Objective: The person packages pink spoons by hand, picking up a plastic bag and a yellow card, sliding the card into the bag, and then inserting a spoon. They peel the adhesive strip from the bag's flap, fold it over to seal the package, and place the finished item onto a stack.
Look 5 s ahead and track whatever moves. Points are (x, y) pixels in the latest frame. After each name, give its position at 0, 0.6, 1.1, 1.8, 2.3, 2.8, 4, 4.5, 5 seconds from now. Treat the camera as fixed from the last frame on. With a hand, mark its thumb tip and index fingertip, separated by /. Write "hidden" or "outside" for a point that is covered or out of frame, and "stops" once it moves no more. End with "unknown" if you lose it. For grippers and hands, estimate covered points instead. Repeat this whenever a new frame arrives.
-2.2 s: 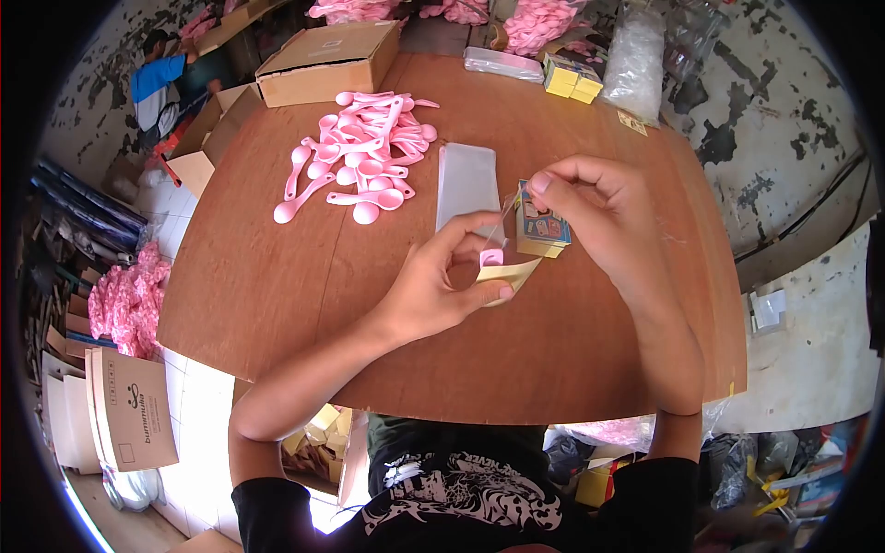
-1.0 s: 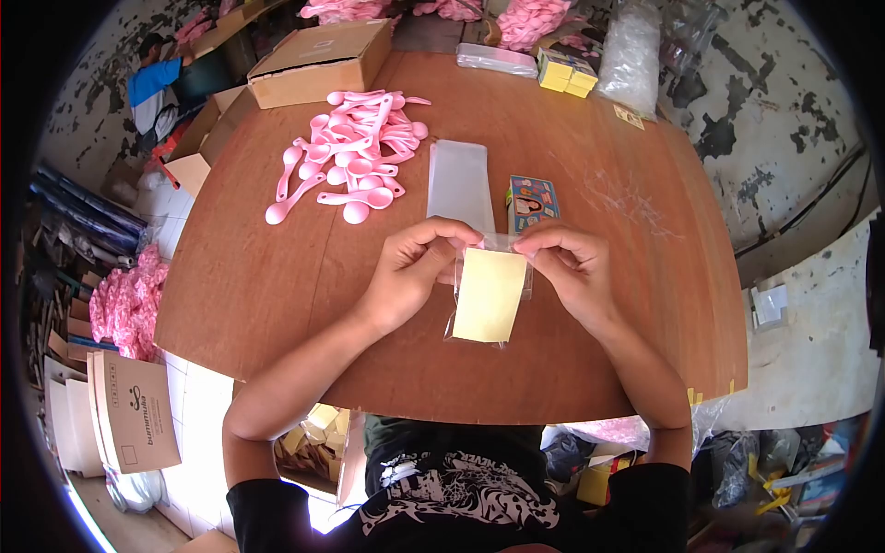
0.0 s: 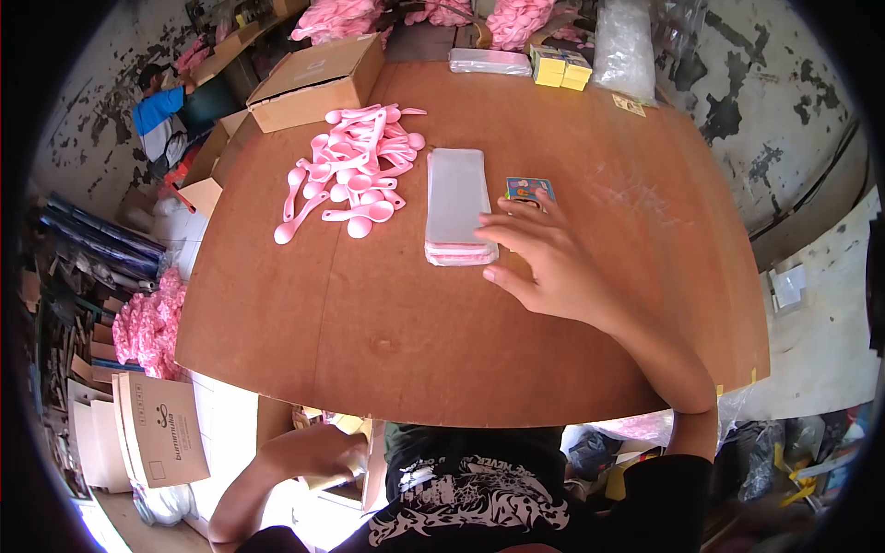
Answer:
clear plastic bag: (458, 203) (451, 204) (450, 231) (442, 244) (433, 233) (448, 254) (447, 310) stops
yellow-backed picture card: (530, 192) (530, 192) (530, 192) (520, 205) (527, 210) (484, 219) (450, 310) stops
clear plastic bag: hidden hidden hidden (442, 244) (434, 233) (446, 255) (411, 228) (428, 246) (440, 263)
yellow-backed picture card: hidden hidden hidden hidden hidden (532, 230) (531, 209) (525, 199) (486, 208)
left hand: (350, 471)/(362, 443) (431, 361)/(441, 335) (413, 239)/(420, 227) (434, 239)/(435, 227) (431, 222)/(427, 200) (458, 258)/(459, 225) (407, 217)/(399, 192) (433, 233)/(423, 203) (448, 260)/(448, 228)
right hand: (492, 264)/(483, 228) (467, 259)/(470, 239) (468, 216)/(461, 218) (538, 232)/(533, 211) (553, 222)/(548, 211) (527, 192)/(522, 193) (549, 240)/(542, 220) (550, 201)/(553, 190) (532, 189)/(531, 193)

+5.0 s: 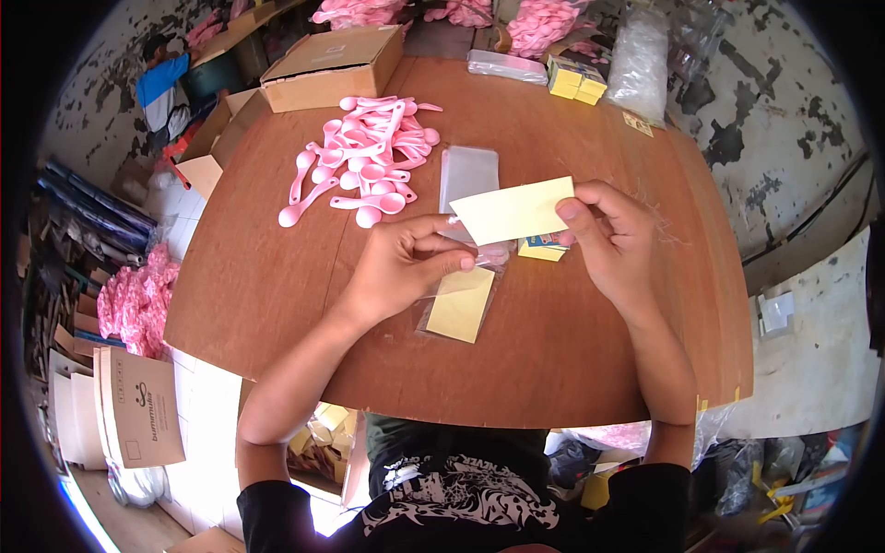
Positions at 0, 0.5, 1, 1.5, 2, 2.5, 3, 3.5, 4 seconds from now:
clear plastic bag: (456, 260) (477, 267) (504, 275) (490, 300) (471, 348) (468, 327) (463, 293) (456, 309) (438, 352)
yellow-backed picture card: (513, 210) (507, 246) (511, 270) (484, 310) (455, 359) (456, 339) (458, 304) (448, 325) (435, 357)
pink plastic spoon: hidden hidden hidden hidden (377, 177) (396, 177) (546, 191) (477, 262) (480, 305)
left hand: (465, 257)/(466, 226) (499, 261)/(505, 225) (539, 224)/(546, 213) (513, 307)/(523, 248) (480, 374)/(507, 334) (486, 343)/(506, 292) (485, 298)/(484, 253) (472, 246)/(490, 241) (471, 290)/(483, 268)
right hand: (561, 197)/(557, 200) (533, 225)/(532, 219) (552, 247)/(540, 232) (544, 261)/(531, 257) (408, 181)/(404, 166) (421, 173)/(422, 164) (595, 152)/(582, 153) (494, 228)/(503, 225) (493, 267)/(498, 259)

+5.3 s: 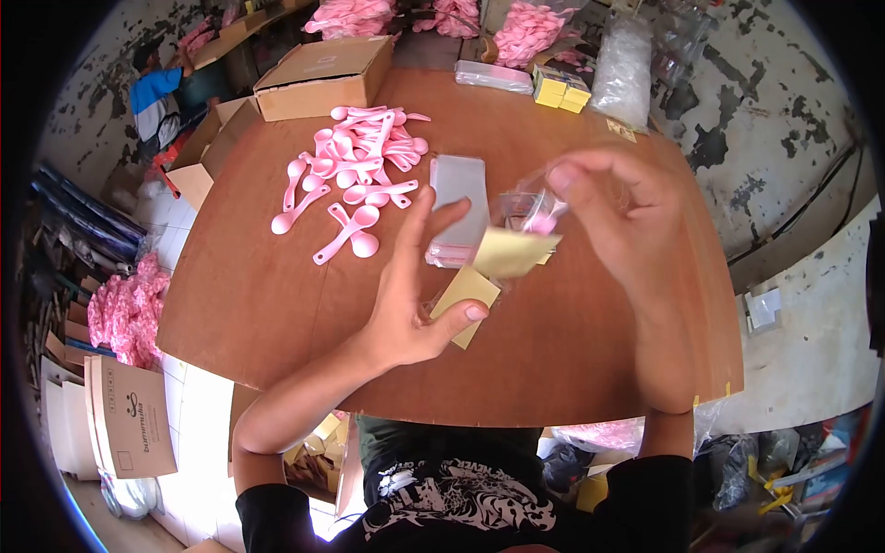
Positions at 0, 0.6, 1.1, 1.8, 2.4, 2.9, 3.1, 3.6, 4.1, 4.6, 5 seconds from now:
clear plastic bag: (520, 232) (495, 286) (489, 297) (485, 308) (485, 300) hidden hidden hidden hidden hidden hidden
yellow-backed picture card: (513, 253) (493, 306) (489, 309) (485, 312) (485, 304) hidden hidden hidden hidden hidden hidden
pink plastic spoon: (541, 225) (496, 270) (492, 268) (489, 264) (490, 258) hidden hidden hidden hidden hidden hidden
left hand: (482, 292)/(424, 181) (492, 305)/(491, 241) (474, 258)/(481, 249) (451, 261)/(471, 259) (463, 276)/(470, 261) (358, 443)/(380, 439) (310, 441)/(313, 418) (418, 471)/(422, 472) (415, 480)/(430, 478) (420, 464)/(414, 461) (436, 462)/(434, 458)
right hand: (536, 185)/(534, 182) (526, 191)/(506, 175) (509, 265)/(501, 258) (523, 270)/(510, 266) (511, 276)/(509, 261) (532, 244)/(527, 229) (504, 273)/(507, 263) (515, 467)/(505, 460) (522, 485)/(500, 479) (506, 469)/(490, 463) (531, 460)/(522, 454)

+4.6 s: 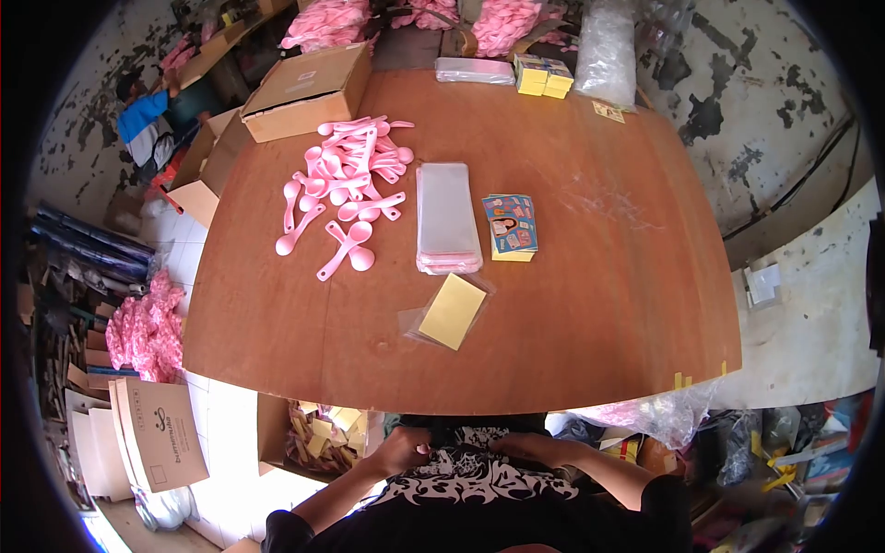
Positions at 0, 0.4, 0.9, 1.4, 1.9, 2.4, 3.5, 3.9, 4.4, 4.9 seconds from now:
clear plastic bag: (449, 311) (449, 311) (449, 311) (449, 311) (449, 311) (449, 311) (455, 288) (459, 289) (457, 314) (440, 282)
yellow-backed picture card: (452, 311) (452, 311) (452, 311) (452, 311) (452, 311) (452, 311) (459, 285) (451, 301) (450, 325) (439, 296)
pink plastic spoon: (372, 205) (372, 205) (372, 205) (372, 205) (372, 205) (372, 205) (372, 205) (372, 205) (372, 205) (422, 177)
left hand: (430, 449)/(424, 446) (445, 446)/(442, 443) (448, 448)/(448, 443) (423, 448)/(414, 444) (419, 437)/(413, 448) (412, 407)/(413, 392) (466, 272)/(470, 263) (459, 256)/(468, 244) (469, 319)/(469, 296) (456, 274)/(451, 256)
right hand: (506, 451)/(492, 445) (532, 441)/(524, 435) (530, 449)/(522, 443) (493, 451)/(484, 448) (518, 456)/(505, 449) (491, 280)/(492, 265) (483, 254)/(478, 246) (471, 287)/(464, 277) (428, 202)/(417, 184) (439, 164)/(432, 154)

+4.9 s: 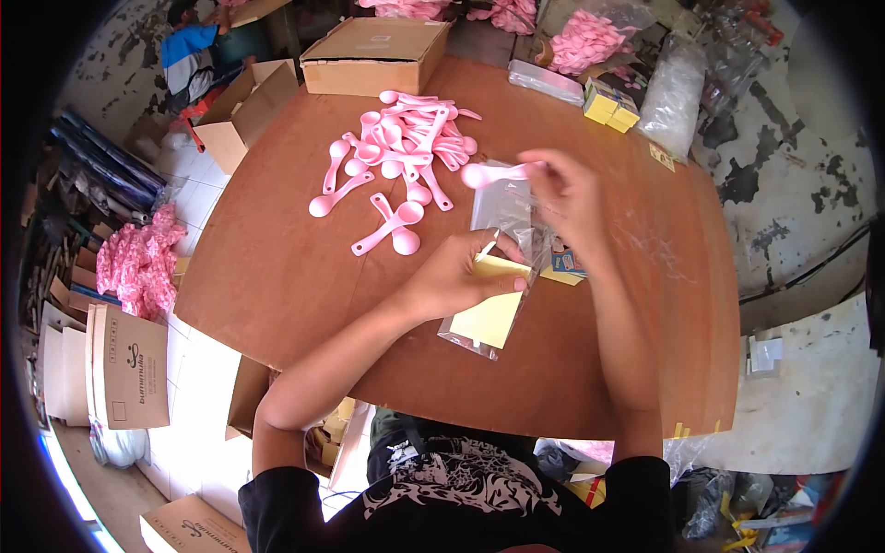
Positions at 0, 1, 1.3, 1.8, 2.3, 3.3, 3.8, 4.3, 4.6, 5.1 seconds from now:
clear plastic bag: (492, 288) (487, 314) (495, 304) (491, 292) (479, 300) (492, 291) (504, 295) (551, 237) (535, 272) (518, 304)
yellow-backed picture card: (489, 301) (481, 327) (489, 319) (482, 308) (472, 314) (484, 312) (496, 316) (535, 254) (525, 301) (514, 326)
pink plastic spoon: (501, 173) (556, 220) (527, 238) (526, 242) (506, 267) (504, 265) (518, 272) (551, 251) (530, 280) (522, 286)
left hand: (525, 285)/(520, 264) (532, 282)/(534, 266) (524, 263)/(531, 258) (502, 240)/(522, 242) (502, 249)/(508, 235) (483, 266)/(512, 229) (491, 256)/(496, 202) (506, 297)/(449, 165) (542, 329)/(546, 255) (536, 303)/(543, 283)
right hand: (530, 164)/(525, 152) (590, 176)/(587, 165) (544, 203)/(550, 188) (549, 204)/(558, 198) (518, 238)/(525, 231) (635, 203)/(631, 199) (619, 246)/(620, 227) (589, 228)/(595, 219) (569, 245)/(561, 249) (555, 289)/(547, 281)

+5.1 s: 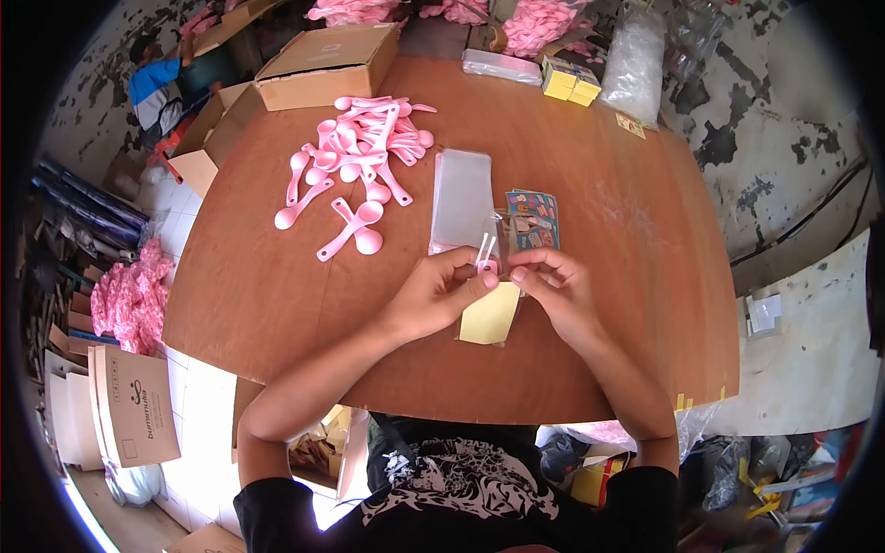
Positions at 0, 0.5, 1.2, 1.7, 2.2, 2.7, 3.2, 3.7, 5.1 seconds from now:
clear plastic bag: (491, 290) (491, 306) (488, 311) (334, 448) hidden hidden hidden hidden hidden
yellow-backed picture card: (489, 312) (491, 312) (487, 315) (333, 451) hidden hidden hidden hidden hidden
clear plastic bag: hidden (469, 204) (469, 204) (469, 204) (466, 211) (467, 214) (470, 250) (440, 261) (499, 296)
yellow-backed picture card: (532, 220) (532, 220) (532, 220) (532, 220) (532, 220) (533, 217) (533, 213) (539, 197) (496, 284)
left hand: (498, 284)/(505, 263) (477, 260)/(493, 255) (468, 268)/(478, 269) (331, 443)/(343, 427) (422, 446)/(433, 439) (441, 261)/(453, 255) (471, 268)/(467, 259) (448, 231)/(451, 205) (514, 260)/(515, 225)
right hand: (517, 267)/(509, 260) (526, 265)/(518, 264) (527, 287)/(520, 278) (495, 288)/(492, 259) (475, 233)/(477, 229) (490, 216)/(482, 218) (540, 238)/(541, 220) (568, 207)/(572, 204) (541, 257)/(528, 248)

